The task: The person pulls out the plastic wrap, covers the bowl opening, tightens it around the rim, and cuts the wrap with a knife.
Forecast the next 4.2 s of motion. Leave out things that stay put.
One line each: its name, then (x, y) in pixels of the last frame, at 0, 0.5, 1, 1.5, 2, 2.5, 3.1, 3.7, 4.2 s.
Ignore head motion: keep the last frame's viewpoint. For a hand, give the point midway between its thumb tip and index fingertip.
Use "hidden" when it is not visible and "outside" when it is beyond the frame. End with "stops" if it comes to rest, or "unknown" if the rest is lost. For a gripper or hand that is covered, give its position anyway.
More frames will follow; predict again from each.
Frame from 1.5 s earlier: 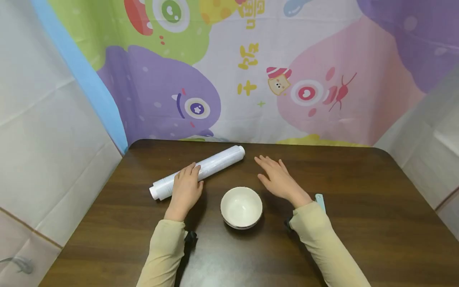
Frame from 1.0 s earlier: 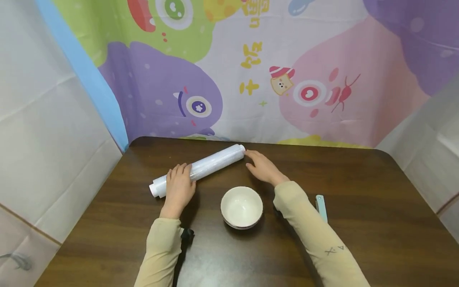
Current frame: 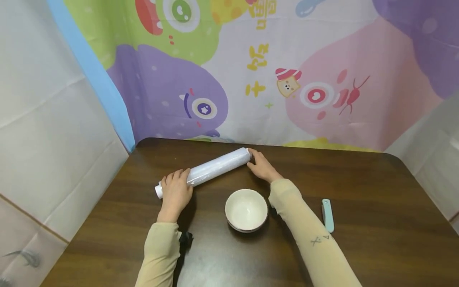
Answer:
roll of plastic wrap: (204, 172) (209, 173) (217, 175) (224, 175) (232, 177) (239, 178) (250, 181) stops
left hand: (189, 175) (192, 175) (199, 175) (205, 175) (209, 178) (214, 178) (225, 179) (226, 179) (226, 176)
right hand: (245, 155) (248, 158) (257, 164) (264, 170) (272, 174) (279, 179) (291, 184) (276, 182) (273, 179)

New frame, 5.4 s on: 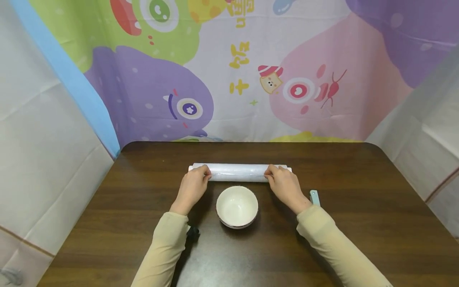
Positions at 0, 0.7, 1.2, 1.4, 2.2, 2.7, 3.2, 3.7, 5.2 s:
roll of plastic wrap: (240, 172) (240, 173) (241, 174) (241, 176) (242, 179) (243, 178) (242, 182) stops
left hand: (208, 174) (211, 177) (208, 178) (208, 179) (206, 177) (207, 175) (201, 180) (200, 197) (208, 220)
right hand: (263, 173) (264, 175) (263, 175) (265, 177) (268, 177) (268, 172) (268, 180) (266, 197) (262, 223)

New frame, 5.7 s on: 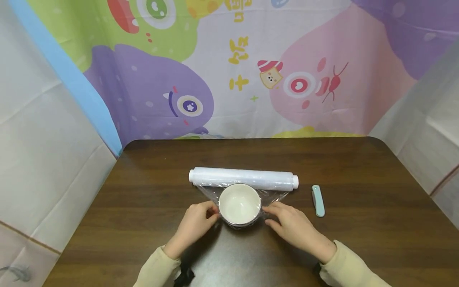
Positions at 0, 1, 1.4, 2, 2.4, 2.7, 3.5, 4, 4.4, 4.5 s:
left hand: (217, 211) (211, 204) (212, 197) (218, 192) (218, 191) (222, 191) (224, 198) (228, 205) stops
right hand: (260, 210) (269, 205) (266, 201) (264, 194) (260, 192) (256, 192) (249, 199) (245, 209) stops

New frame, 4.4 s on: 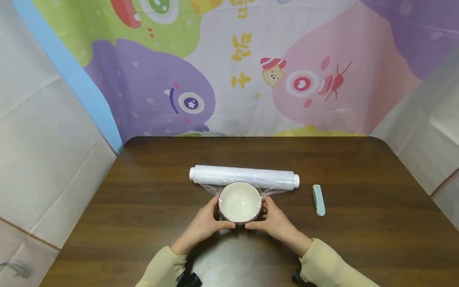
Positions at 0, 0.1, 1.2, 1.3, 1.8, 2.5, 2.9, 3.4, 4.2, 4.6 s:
roll of plastic wrap: (244, 177) (244, 177) (244, 177) (244, 177) (244, 176) (248, 178) (255, 181) (261, 184) (267, 193) (269, 198)
left hand: (228, 203) (228, 203) (219, 200) (218, 200) (225, 201) (223, 200) (223, 198) (221, 196) (217, 191) (219, 189)
right hand: (248, 210) (248, 210) (261, 188) (259, 181) (245, 165) (247, 173) (255, 176) (262, 182) (268, 193) (266, 196)

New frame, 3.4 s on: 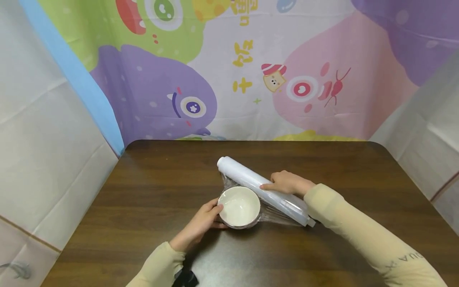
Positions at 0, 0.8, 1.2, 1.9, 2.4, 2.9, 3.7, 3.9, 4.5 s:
roll of plastic wrap: (261, 187) (268, 197) (270, 201) (273, 207) stops
white ceramic bowl: (239, 207) (235, 207) (235, 206) (233, 204) stops
left hand: (222, 199) (218, 194) (220, 192) (219, 186) (219, 182) (218, 181) (222, 182) (224, 184) (227, 188)
right hand: (262, 185) (268, 196) (266, 199) (270, 203) (270, 203) (271, 204) (309, 192) (313, 195) (313, 199)

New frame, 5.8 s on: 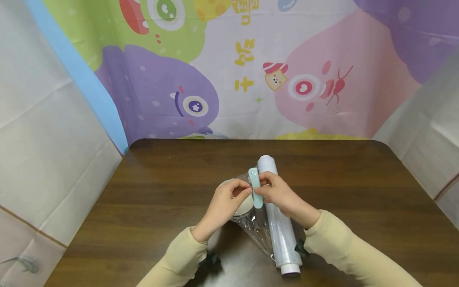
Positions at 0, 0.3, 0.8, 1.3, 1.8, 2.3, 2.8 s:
mint green folding knife: (256, 188) (250, 190) (252, 192) (255, 184) (254, 185) (256, 191) (260, 171)
left hand: (248, 187) (243, 188) (240, 190) (237, 184) (236, 180) (243, 182) (233, 161)
right hand: (251, 183) (246, 187) (250, 189) (251, 183) (255, 183) (259, 189) (261, 170)

